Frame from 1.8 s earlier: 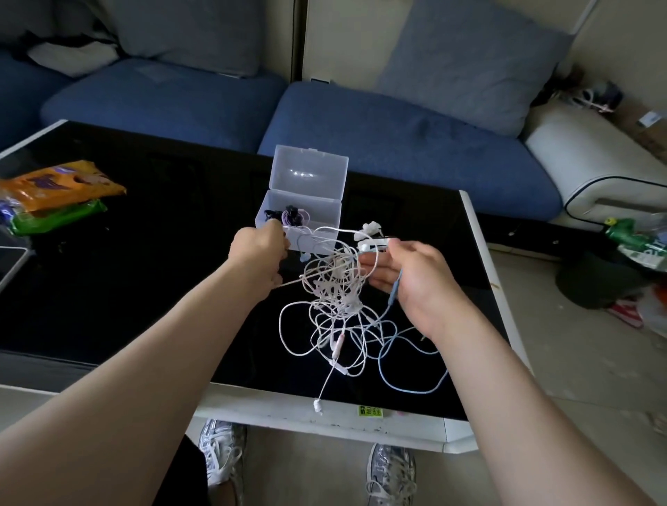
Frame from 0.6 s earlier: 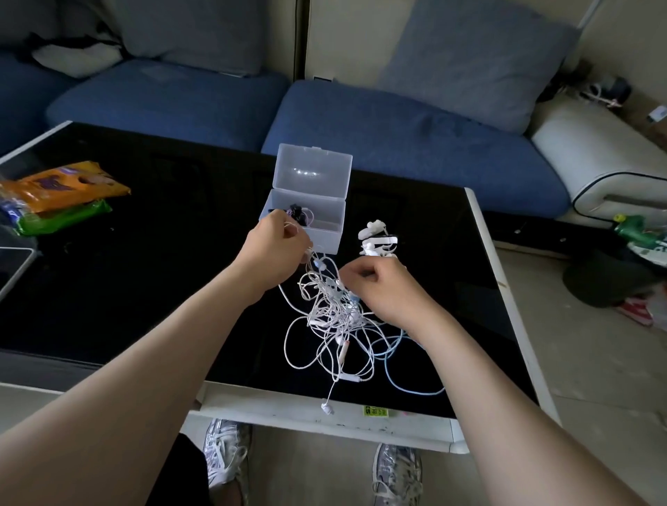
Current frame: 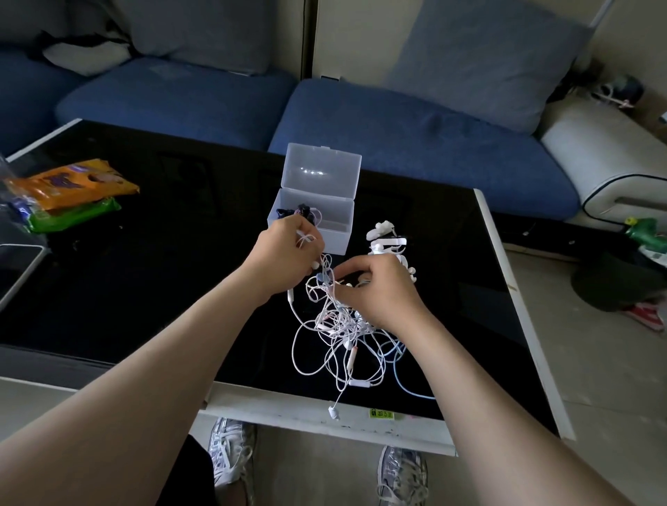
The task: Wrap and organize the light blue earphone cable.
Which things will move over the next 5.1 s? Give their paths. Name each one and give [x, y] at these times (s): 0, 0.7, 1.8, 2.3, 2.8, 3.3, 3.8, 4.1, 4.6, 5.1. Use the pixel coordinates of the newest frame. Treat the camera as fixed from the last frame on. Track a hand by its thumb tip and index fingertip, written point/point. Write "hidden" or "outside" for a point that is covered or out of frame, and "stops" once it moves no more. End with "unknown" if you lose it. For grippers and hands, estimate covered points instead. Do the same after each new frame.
light blue earphones: [396, 353] [389, 337] [406, 340] [417, 348] [422, 314] [414, 363] [443, 344] [442, 344] [408, 359] [409, 359]
tangled white earphones: [339, 323] [337, 310] [335, 323] [354, 331] [362, 318] [355, 329] [341, 336] [339, 330] [338, 315] [338, 311]
left hand: [318, 238]/[319, 242] [313, 241]/[307, 258] [333, 279]/[320, 253] [358, 267]/[342, 284] [360, 257]/[319, 270] [346, 312]/[341, 293] [341, 311]/[337, 315] [346, 301]/[331, 291] [329, 269]/[327, 283] [344, 267]/[347, 280]
right hand: [332, 284]/[331, 281] [363, 245]/[358, 258] [381, 275]/[371, 272] [389, 265]/[381, 275] [460, 230]/[441, 232] [391, 324]/[393, 336] [339, 328]/[357, 328] [348, 305]/[352, 302] [364, 282]/[363, 287] [354, 281]/[363, 282]

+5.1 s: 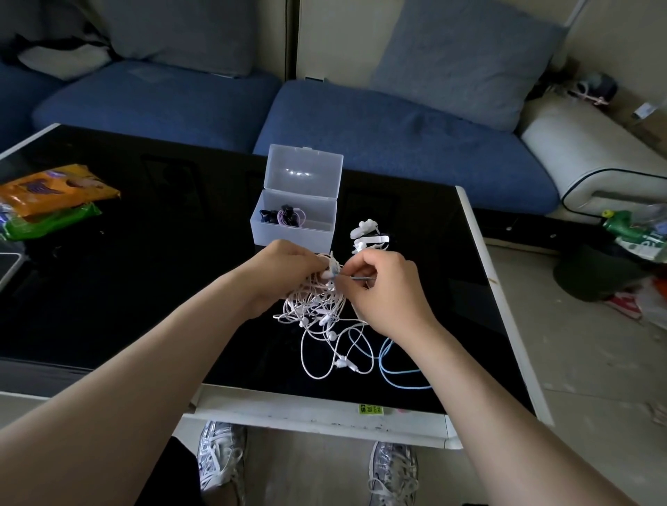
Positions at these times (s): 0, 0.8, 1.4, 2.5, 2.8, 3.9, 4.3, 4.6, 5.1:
light blue earphones: [390, 353] [386, 350] [388, 350] [392, 339] [394, 336] [384, 349] [388, 329] [384, 328] [383, 347]
tangled white earphones: [317, 308] [324, 314] [323, 308] [238, 276] stops
left hand: [326, 266]/[329, 278] [335, 279]/[331, 286] [342, 273]/[330, 264] [324, 250]/[338, 244] [369, 238]/[353, 290] [329, 255]/[344, 249] [347, 269]/[372, 276] [353, 277]/[373, 269] [349, 232]/[363, 247]
right hand: [335, 279]/[344, 280] [345, 272]/[338, 282] [353, 261]/[345, 279] [363, 255]/[361, 260] [364, 270]/[355, 267] [333, 286]/[346, 312] [378, 246]/[377, 249] [380, 260]/[363, 264] [350, 276]/[343, 298]

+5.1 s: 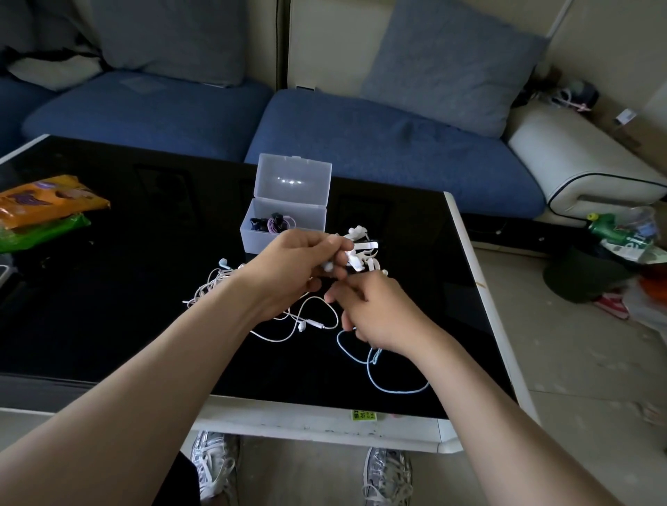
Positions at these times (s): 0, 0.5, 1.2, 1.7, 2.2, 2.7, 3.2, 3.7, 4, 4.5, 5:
light blue earphones: [370, 353] [360, 333] [329, 288] [350, 276] [315, 249] [348, 267] [326, 250] [355, 258] [339, 250] [353, 267] [328, 250]
left hand: [336, 240]/[350, 254] [321, 281]/[344, 284] [314, 257]/[339, 248] [333, 280]/[361, 287] [301, 242]/[325, 241] [341, 262]/[370, 274] [317, 264]/[338, 257] [339, 262]/[373, 260] [325, 260]/[354, 246] [340, 271]/[372, 277] [312, 258]/[340, 258]
right hand: [337, 283]/[331, 305] [356, 259]/[357, 284] [325, 299]/[317, 317] [369, 250]/[366, 251] [324, 308]/[315, 325] [379, 246]/[373, 255] [333, 276]/[326, 295] [386, 254]/[374, 272] [340, 285]/[330, 315] [403, 232]/[388, 255] [333, 275]/[328, 306]

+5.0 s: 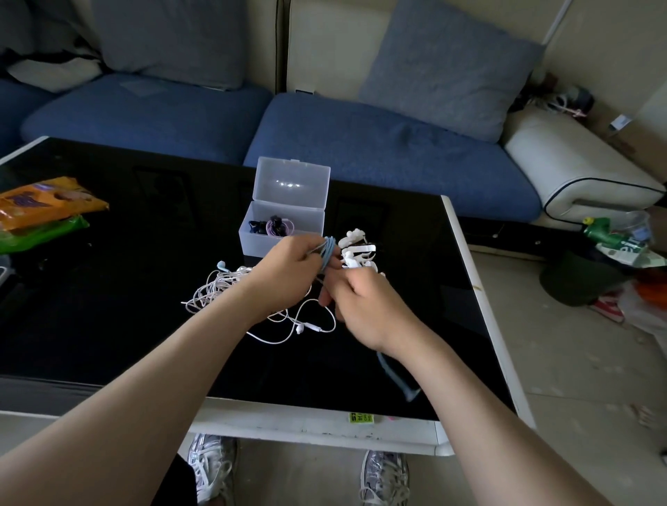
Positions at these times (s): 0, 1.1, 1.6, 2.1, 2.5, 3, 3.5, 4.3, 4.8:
light blue earphones: [326, 252] [331, 251] [338, 282] [332, 268] [342, 255] [337, 257] [326, 250] [342, 254] [337, 252]
left hand: [310, 261]/[338, 261] [322, 250]/[336, 257] [344, 270]/[355, 297] [334, 256]/[339, 264] [341, 217]/[349, 254] [343, 239]/[343, 252] [327, 235]/[334, 234] [343, 241]/[349, 245] [335, 242]/[343, 246]
right hand: [330, 277]/[326, 309] [331, 298]/[317, 311] [357, 261]/[354, 256] [353, 259]/[341, 240] [351, 243]/[340, 225] [355, 245]/[348, 227] [402, 274]/[399, 261] [378, 249]/[371, 255] [358, 258]/[364, 252]

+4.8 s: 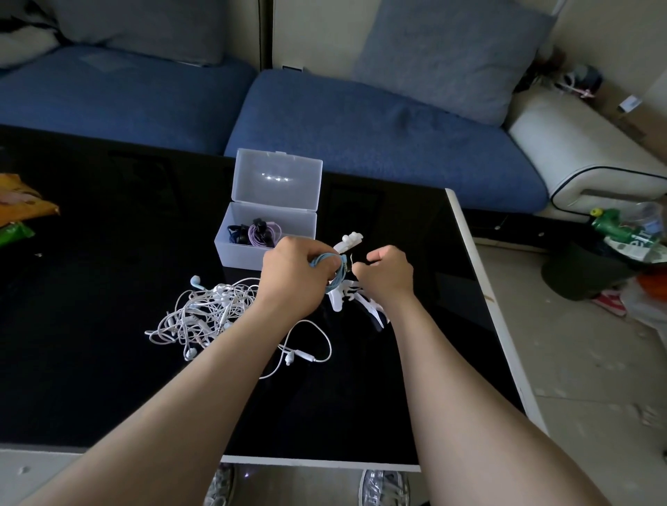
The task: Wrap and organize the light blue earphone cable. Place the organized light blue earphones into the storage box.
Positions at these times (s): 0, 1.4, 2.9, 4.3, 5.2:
light blue earphones: [332, 269] [338, 227] [333, 233] [341, 226] [350, 202]
black cable clip: hidden [369, 222] [356, 245] [363, 236] [377, 194]
left hand: [330, 257]/[339, 261] [341, 220]/[353, 221] [334, 213]/[340, 218] [351, 221]/[361, 210] [347, 218]/[344, 205]
right hand: [356, 269]/[363, 261] [364, 232]/[364, 197] [351, 245]/[338, 221] [352, 249]/[354, 211] [368, 210]/[378, 193]

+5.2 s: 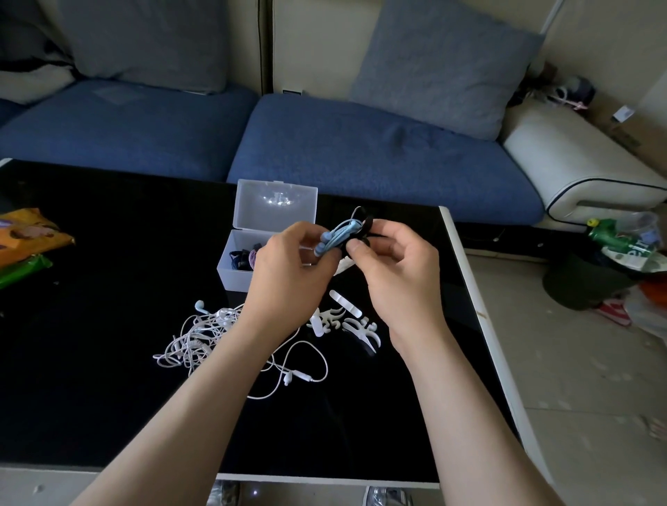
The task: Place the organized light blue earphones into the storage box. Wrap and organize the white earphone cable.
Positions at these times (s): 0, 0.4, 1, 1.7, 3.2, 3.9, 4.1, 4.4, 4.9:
light blue earphones: [338, 236] [332, 233] [316, 233] [277, 258] hidden [290, 264] stops
tangled white earphones: [206, 339] [206, 339] [206, 339] [206, 339] [206, 339] [184, 344] [181, 344] [184, 345] [257, 337]
black cable clip: [362, 227] [350, 240] [325, 234] [286, 246] hidden [290, 263] stops
left hand: [336, 249]/[333, 237] [331, 244]/[325, 236] [308, 235]/[314, 235] [281, 230]/[287, 242] [227, 291]/[240, 271] [243, 340]/[278, 334] [242, 341]/[278, 329] [276, 342]/[278, 324] [247, 291]/[262, 281]
right hand: [355, 242]/[363, 226] [346, 248]/[347, 231] [315, 239]/[331, 228] [276, 256]/[289, 217] [283, 247]/[283, 250] [319, 339]/[318, 336] [316, 342]/[319, 351] [360, 275]/[352, 275] [406, 259]/[396, 253]

